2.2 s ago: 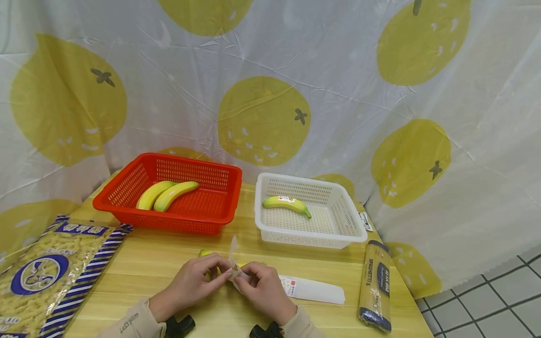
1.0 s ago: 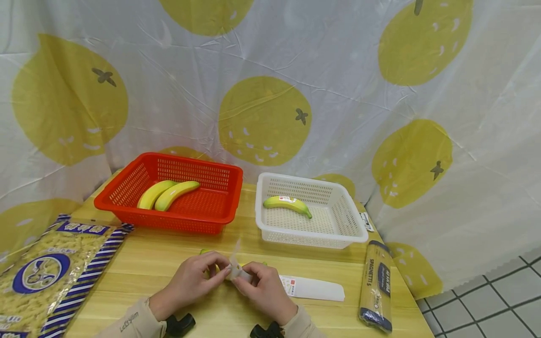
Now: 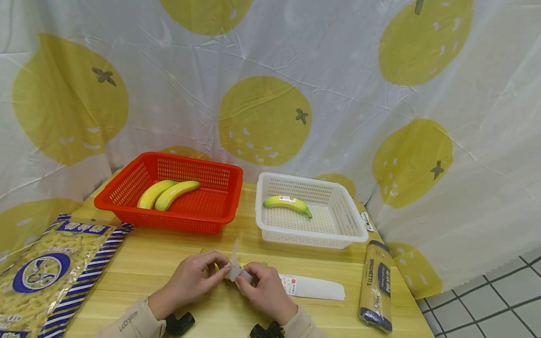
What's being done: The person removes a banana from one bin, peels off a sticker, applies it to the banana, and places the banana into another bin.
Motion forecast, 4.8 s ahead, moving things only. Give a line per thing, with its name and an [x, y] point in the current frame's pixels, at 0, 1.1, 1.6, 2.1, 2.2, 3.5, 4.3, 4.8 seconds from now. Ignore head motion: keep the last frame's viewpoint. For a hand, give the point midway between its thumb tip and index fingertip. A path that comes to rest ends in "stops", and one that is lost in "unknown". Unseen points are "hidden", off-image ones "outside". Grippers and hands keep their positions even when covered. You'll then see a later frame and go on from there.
white sticker backing strip: [272, 284] [273, 284] [273, 284] [272, 284] [272, 284] [272, 284] [272, 286] [262, 306]
banana label sticker: [235, 270] [234, 270] [233, 269] [232, 268] [232, 268] [226, 261] [218, 244] [212, 240]
left hand: [223, 271] [221, 268] [220, 267] [219, 266] [219, 266] [215, 261] [209, 255] [205, 251]
right hand: [230, 280] [229, 280] [232, 280] [232, 279] [232, 279] [232, 279] [229, 284] [218, 317]

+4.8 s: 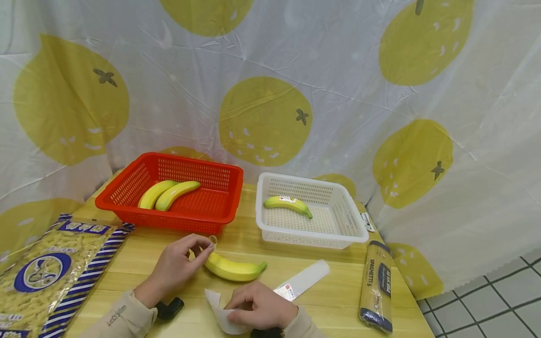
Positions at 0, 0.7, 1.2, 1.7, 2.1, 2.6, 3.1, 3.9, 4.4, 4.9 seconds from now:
white sticker backing strip: [262, 306] [252, 315] stops
banana label sticker: [212, 240] [237, 272] [234, 271] [233, 270] [233, 265] [235, 269] [234, 274] [233, 272] stops
left hand: [205, 251] [219, 277] [220, 271] [220, 266] [218, 268] [218, 269] [218, 272] stops
right hand: [218, 317] [234, 265] [235, 266] [235, 270] [236, 270] [238, 262] [237, 270] [233, 269] [239, 269] [236, 274]

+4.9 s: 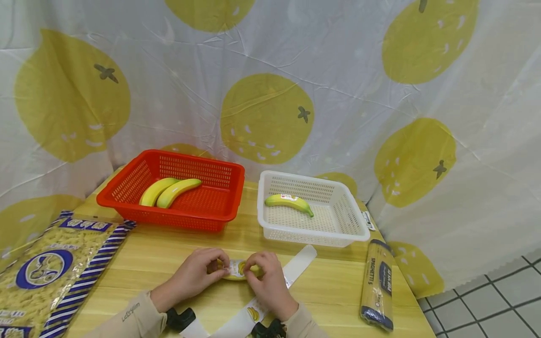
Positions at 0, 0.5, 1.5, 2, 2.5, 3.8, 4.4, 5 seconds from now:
banana label sticker: [237, 268] [238, 268] [236, 267] [234, 269] [236, 267] [234, 267] [235, 269] [249, 271]
left hand: [224, 271] [225, 273] [224, 270] [229, 270] [226, 270] [221, 266] [219, 267] [235, 250]
right hand: [238, 272] [235, 272] [234, 271] [232, 270] [232, 269] [234, 268] [238, 270] [254, 273]

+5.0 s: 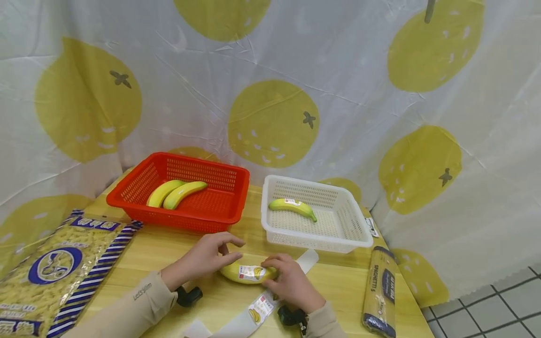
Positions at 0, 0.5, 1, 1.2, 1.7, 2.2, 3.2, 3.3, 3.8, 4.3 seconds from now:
yellow banana: [247, 272] [264, 276] [276, 274] [281, 274] [305, 209] [289, 215] [288, 216] [287, 216] [291, 218] [296, 219]
banana label sticker: [251, 273] [269, 276] [280, 275] [286, 274] [307, 209] [290, 213] [290, 216] [290, 216] [293, 216] [298, 218]
left hand: [238, 252] [263, 230] stops
right hand: [256, 276] [274, 279] [286, 278] [291, 276] [311, 215] [295, 215] [294, 222] [295, 221] [294, 214] [271, 201]

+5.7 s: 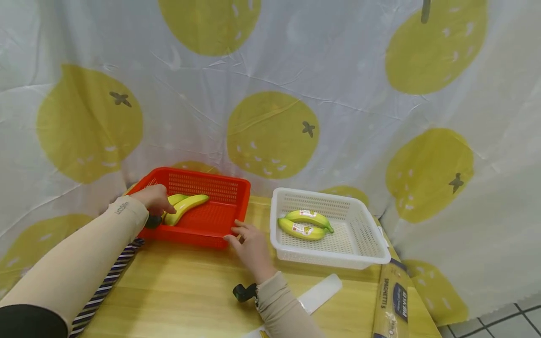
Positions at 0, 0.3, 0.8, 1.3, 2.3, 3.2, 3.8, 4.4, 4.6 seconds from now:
yellow banana: [185, 205] [185, 205] [185, 205] [198, 204] [199, 203] [198, 202] [198, 202] [187, 204] [193, 199]
left hand: [165, 213] [168, 216] [175, 217] [177, 217] [176, 215] [176, 214] [177, 203] [161, 205] [163, 205]

